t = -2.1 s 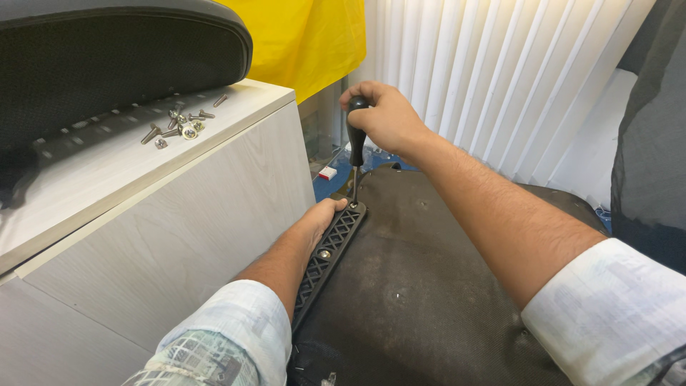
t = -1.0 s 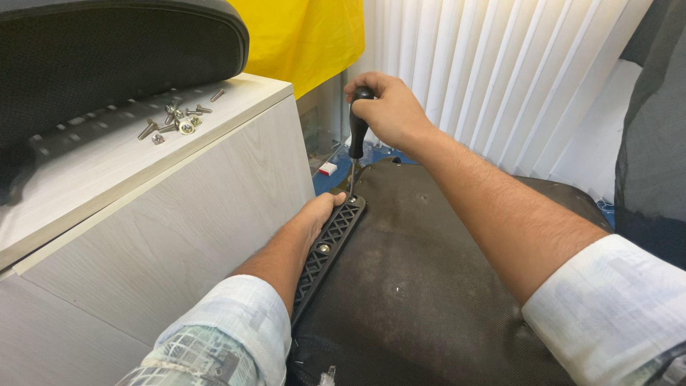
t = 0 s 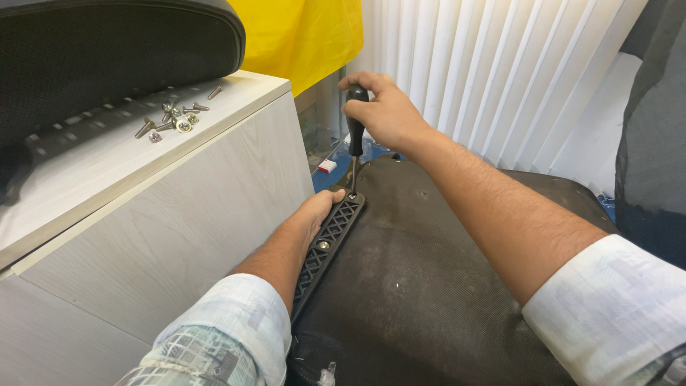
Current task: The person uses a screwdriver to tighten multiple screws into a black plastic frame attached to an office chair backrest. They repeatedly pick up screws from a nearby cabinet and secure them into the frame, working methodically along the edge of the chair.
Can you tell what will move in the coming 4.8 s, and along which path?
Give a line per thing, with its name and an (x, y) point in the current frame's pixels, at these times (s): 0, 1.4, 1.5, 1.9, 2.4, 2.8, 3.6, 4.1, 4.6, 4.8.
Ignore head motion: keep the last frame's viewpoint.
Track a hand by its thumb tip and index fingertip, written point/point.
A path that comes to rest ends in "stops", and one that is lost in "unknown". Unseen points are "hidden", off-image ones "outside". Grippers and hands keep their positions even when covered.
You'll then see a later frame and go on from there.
black-handled flathead screwdriver: (356, 139) (362, 132) (366, 132) (371, 138) (367, 140) (377, 156) (365, 212) (361, 236) (372, 214) (390, 184)
small silver screw: (353, 196) (352, 194) (352, 194) (351, 193) (351, 192) (346, 188) stops
left hand: (343, 191)/(350, 205) (343, 191)/(348, 204) (343, 190)/(348, 203) (342, 189)/(347, 202) (342, 189)/(349, 203) (339, 186)/(346, 200) (330, 186)/(338, 177) (339, 196)/(347, 188) (345, 187)/(343, 186) (345, 186)/(346, 184)
right hand: (348, 110)/(342, 86) (357, 107)/(363, 79) (361, 105)/(368, 79) (362, 113)/(376, 93) (355, 112)/(369, 97) (373, 139)/(387, 128) (354, 226)/(364, 205) (355, 255)/(355, 230) (365, 241)/(369, 214) (395, 189)/(400, 176)

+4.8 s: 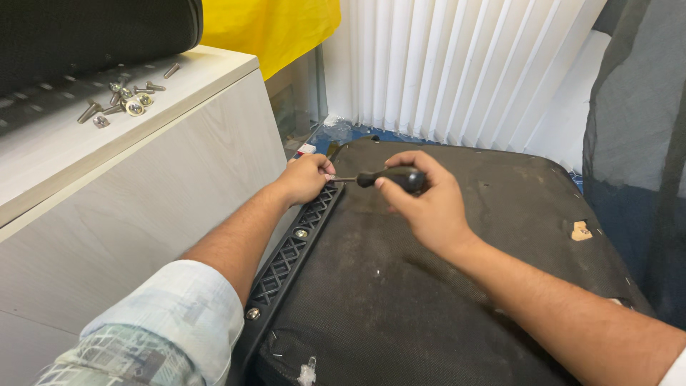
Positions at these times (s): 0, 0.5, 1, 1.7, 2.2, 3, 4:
black-handled flathead screwdriver: (377, 179) (404, 185) (363, 171) (252, 115) (253, 119) (363, 139) (347, 154)
small silver screw: (329, 177) (313, 163) (268, 176) (122, 91) (101, 112) hidden (64, 112)
left hand: (330, 177)/(331, 175) (314, 164)/(314, 161) (269, 165)/(267, 165) (152, 105)/(144, 98) (105, 116)/(107, 113) (107, 86)/(110, 83) (306, 234)/(318, 241)
right hand: (383, 185)/(388, 170) (452, 161)/(443, 179) (412, 150)/(400, 168) (294, 114)/(297, 123) (291, 117)/(292, 127) (405, 132)/(399, 142) (342, 94)/(360, 108)

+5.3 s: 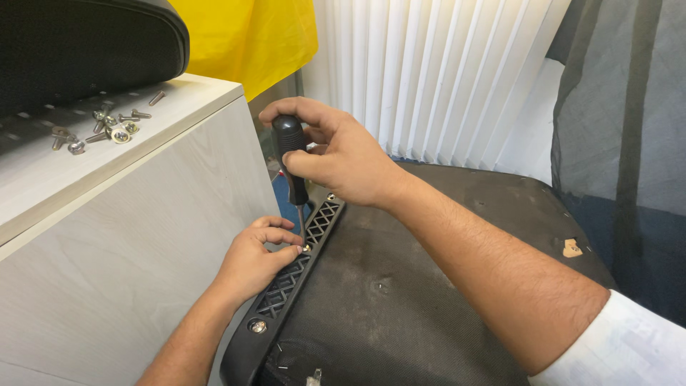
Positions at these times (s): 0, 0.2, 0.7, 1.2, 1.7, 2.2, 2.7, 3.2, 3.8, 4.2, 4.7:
left hand: (297, 251)/(301, 245) (298, 251)/(301, 245) (289, 255)/(295, 243) (290, 257)/(300, 248) (288, 253)/(299, 246) stops
right hand: (293, 161)/(265, 118) (269, 161)/(264, 123) (278, 151)/(273, 117) (268, 152)/(265, 127) (267, 159)/(263, 129) (279, 160)/(271, 131) (285, 156)/(249, 130) (288, 155)/(258, 122) (286, 161)/(258, 125) (280, 156)/(262, 109) (280, 153)/(265, 105)

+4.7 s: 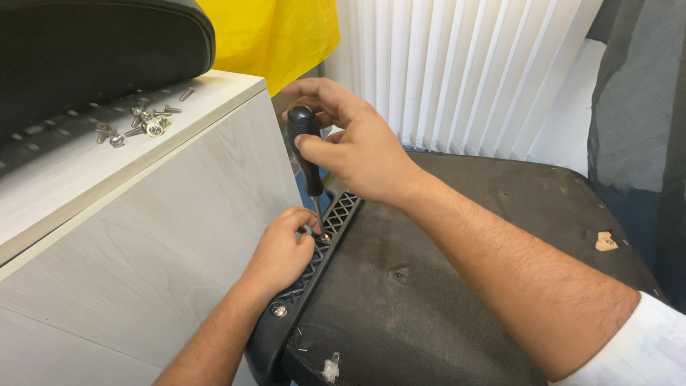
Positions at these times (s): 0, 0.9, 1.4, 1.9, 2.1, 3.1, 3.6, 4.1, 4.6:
right hand: (303, 140)/(289, 93) (269, 166)/(264, 128) (276, 144)/(272, 110) (292, 135)/(283, 104) (283, 141)/(282, 106) (288, 147)/(284, 114) (287, 147)/(285, 113) (293, 145)/(279, 106) (300, 146)/(285, 108)

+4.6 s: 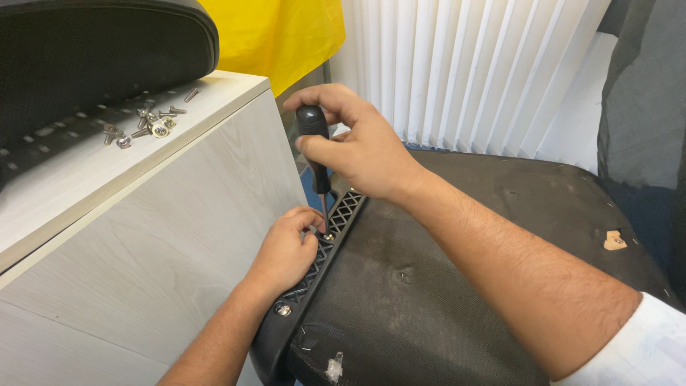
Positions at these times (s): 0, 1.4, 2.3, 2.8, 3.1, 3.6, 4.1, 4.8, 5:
right hand: (304, 144)/(289, 107) (330, 137)/(310, 90) (317, 140)/(312, 106) (318, 143)/(311, 109) (325, 140)/(311, 108) (328, 133)/(304, 99) (325, 136)/(306, 95) (310, 144)/(304, 109) (312, 143)/(306, 111)

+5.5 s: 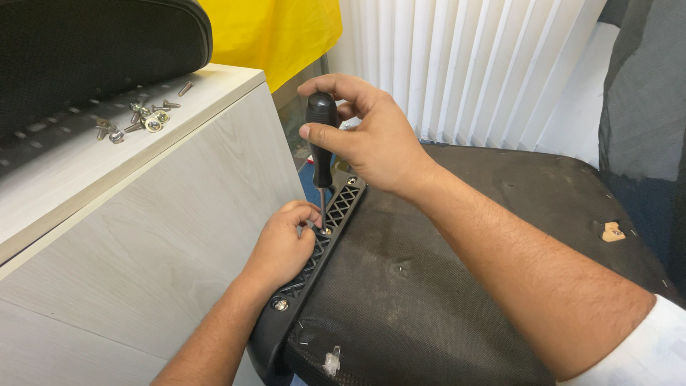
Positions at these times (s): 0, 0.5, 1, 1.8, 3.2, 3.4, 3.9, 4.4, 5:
black-handled flathead screwdriver: (322, 166) (322, 166) (321, 166) (323, 164) (389, 192) (403, 210) (411, 226) (351, 178) (396, 150)
left hand: (306, 230)/(319, 225) (307, 229)/(320, 224) (307, 229)/(318, 224) (305, 230)/(318, 225) (311, 233)/(326, 227) (313, 231)/(327, 227) (323, 229)/(325, 225) (317, 223)/(332, 241) (317, 231)/(318, 231)
right hand: (310, 135)/(305, 97) (305, 136)/(302, 101) (309, 140)/(306, 101) (306, 133)/(308, 95) (417, 173)/(418, 139) (439, 200)/(432, 182) (448, 233)/(431, 215) (348, 202)/(337, 188) (375, 112)/(398, 123)

